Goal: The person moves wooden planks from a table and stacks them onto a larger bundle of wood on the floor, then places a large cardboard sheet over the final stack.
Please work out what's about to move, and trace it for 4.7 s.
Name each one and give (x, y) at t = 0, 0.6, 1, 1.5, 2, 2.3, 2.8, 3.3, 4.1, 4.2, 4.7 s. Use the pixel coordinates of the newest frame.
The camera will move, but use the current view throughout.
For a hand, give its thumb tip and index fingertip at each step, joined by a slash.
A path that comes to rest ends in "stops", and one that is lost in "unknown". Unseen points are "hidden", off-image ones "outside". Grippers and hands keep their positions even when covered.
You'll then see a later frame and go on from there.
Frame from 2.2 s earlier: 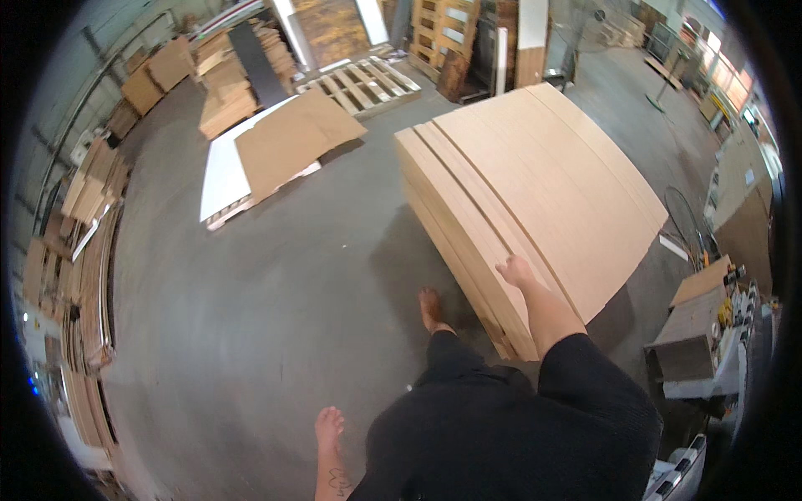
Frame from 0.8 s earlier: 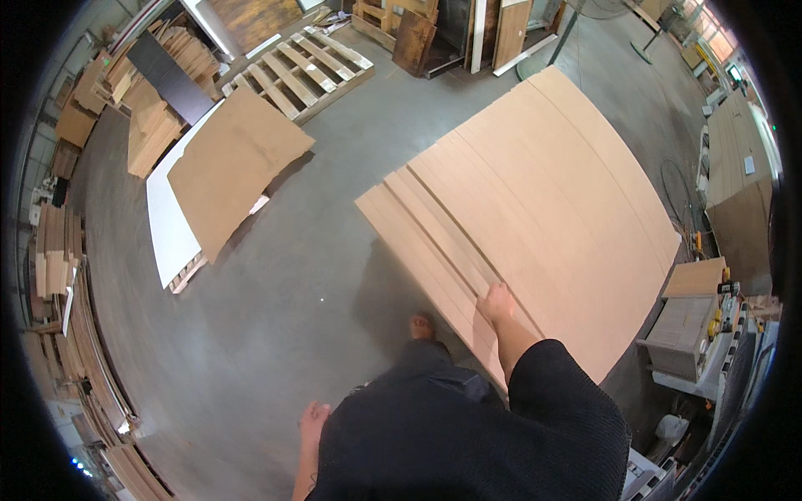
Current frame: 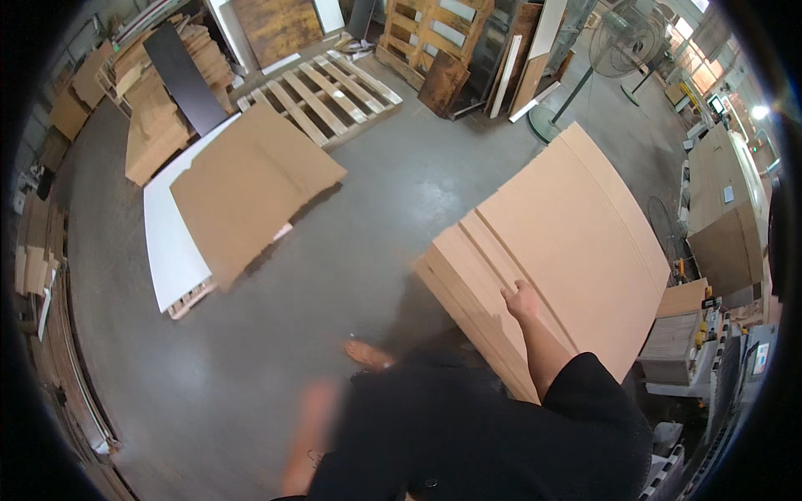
large brown cardboard sheet: (249, 187) (249, 187) (249, 187) (256, 180) (220, 139) (225, 158) (260, 242) (303, 274) (305, 264) (301, 260) (303, 269)
left hand: (333, 387)/(326, 381) (291, 335)/(291, 335) (264, 392)/(264, 396) (241, 352)/(242, 361) (207, 300)/(215, 305) (140, 283)/(171, 275) (185, 309)/(196, 310) (213, 306)/(226, 316) (212, 282)/(222, 294) stops
right hand: (502, 292)/(516, 283) (386, 257)/(392, 260) (310, 230)/(320, 236) (290, 209)/(301, 222) (234, 130)/(236, 137) (234, 149)/(239, 155) (276, 264)/(277, 272) (336, 443)/(341, 457) (235, 499)/(238, 499) (233, 495)/(238, 495) (208, 470)/(211, 464)

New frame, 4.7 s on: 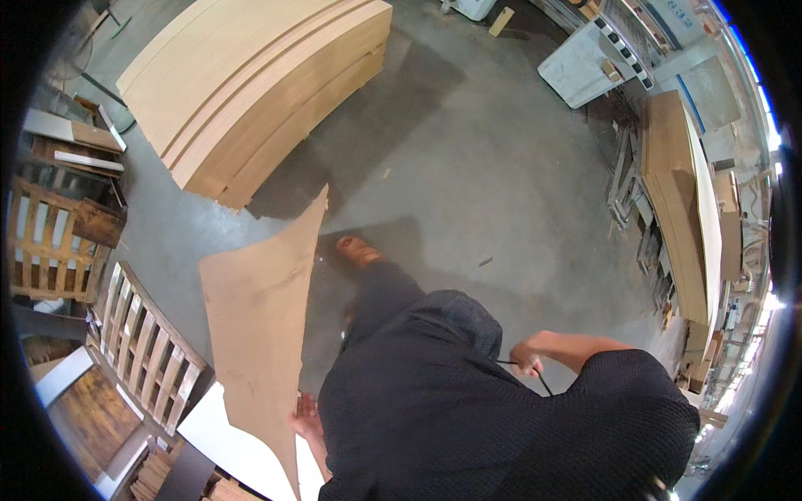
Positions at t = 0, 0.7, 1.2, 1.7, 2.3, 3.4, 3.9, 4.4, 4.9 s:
large brown cardboard sheet: (259, 322) (253, 323) (256, 321) (257, 323) (256, 321) (272, 338) (271, 341) (246, 359) (195, 362)
left hand: (284, 412)/(297, 398) (279, 407)/(293, 395) (281, 408)/(293, 397) (284, 408)/(296, 395) (283, 408)/(294, 395) (315, 401)/(322, 387) (317, 389)/(322, 375) (265, 442)/(276, 426) outside
right hand: (517, 377)/(508, 375) (480, 360)/(473, 355) (487, 374)/(471, 360) (487, 372)/(477, 363) (485, 377)/(480, 366) (498, 329)/(495, 325) (485, 288)/(488, 290) (297, 309)/(267, 301) (146, 295)/(137, 294)

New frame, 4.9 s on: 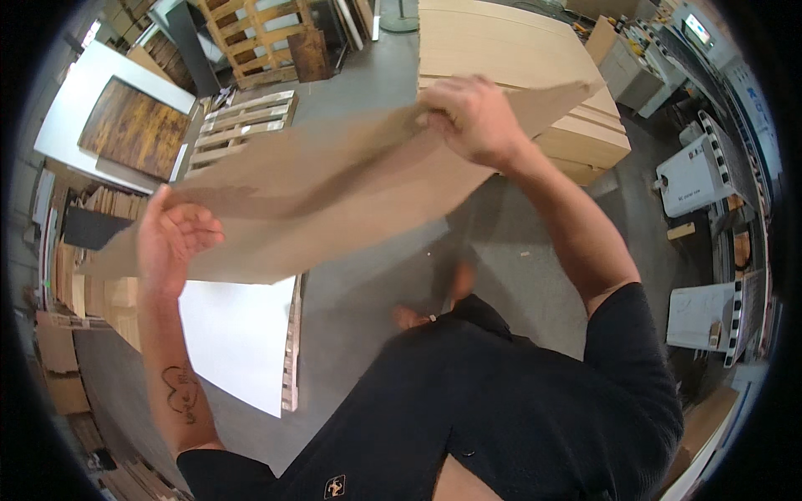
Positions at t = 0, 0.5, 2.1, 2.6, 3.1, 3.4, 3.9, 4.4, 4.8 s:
large brown cardboard sheet: (332, 188) (531, 194) outside outside outside (528, 27) (515, 50) (528, 67) (528, 72)
left hand: (162, 189)/(201, 214) (391, 203)/(385, 158) unknown
right hand: (434, 116)/(434, 108) (693, 178)/(696, 169) (735, 169)/(734, 161) (684, 9)/(681, 3) unknown

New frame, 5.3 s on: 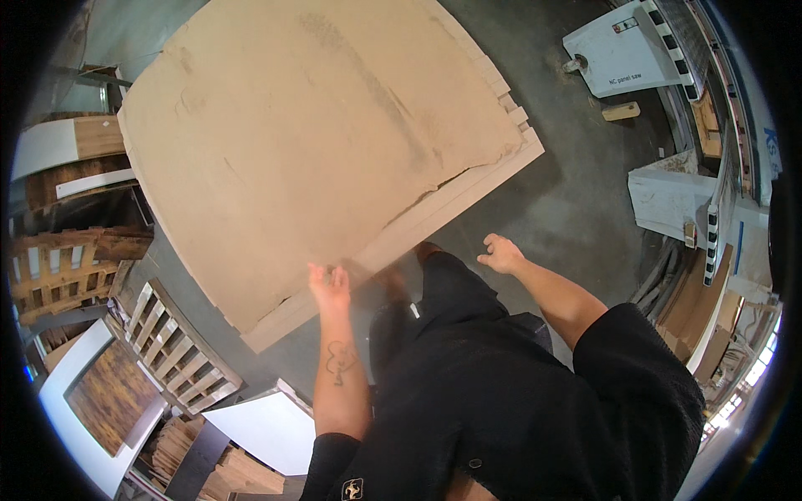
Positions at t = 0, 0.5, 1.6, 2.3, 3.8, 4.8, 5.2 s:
large brown cardboard sheet: (313, 138) (314, 135) (318, 112) (300, 112) stops
left hand: (309, 265)/(321, 266) (300, 276)/(316, 276) (272, 282)/(293, 282) (310, 303)/(317, 307) (331, 282)/(333, 280) (333, 281)/(333, 281) (370, 302)/(358, 301)
right hand: (478, 260)/(486, 243) (418, 256)/(427, 248) (390, 226)/(399, 220) (433, 234)/(434, 229) (487, 168)/(488, 170) (489, 160)/(487, 163) (513, 189)/(513, 192)

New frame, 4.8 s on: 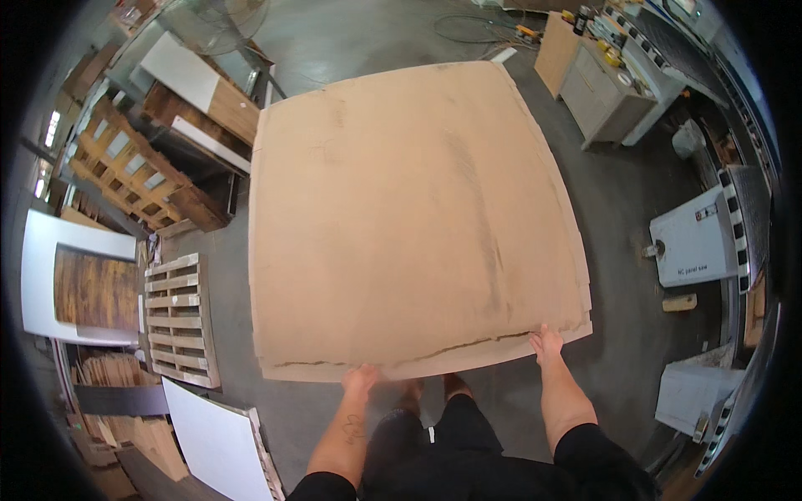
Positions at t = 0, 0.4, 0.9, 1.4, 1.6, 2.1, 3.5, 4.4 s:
left hand: (365, 365)/(363, 365) (385, 398)/(375, 392) (366, 406)/(359, 404) (508, 406)/(498, 397) (572, 392)/(565, 375) (590, 347)/(576, 339) (609, 182)/(595, 187) (695, 120)/(687, 120)
right hand: (545, 325)/(542, 327) (554, 357)/(553, 360) (557, 404)/(556, 402) (589, 454)/(587, 452) (613, 439)/(610, 436) (655, 392)/(651, 393) (696, 130)/(690, 130) (702, 113)/(694, 114)

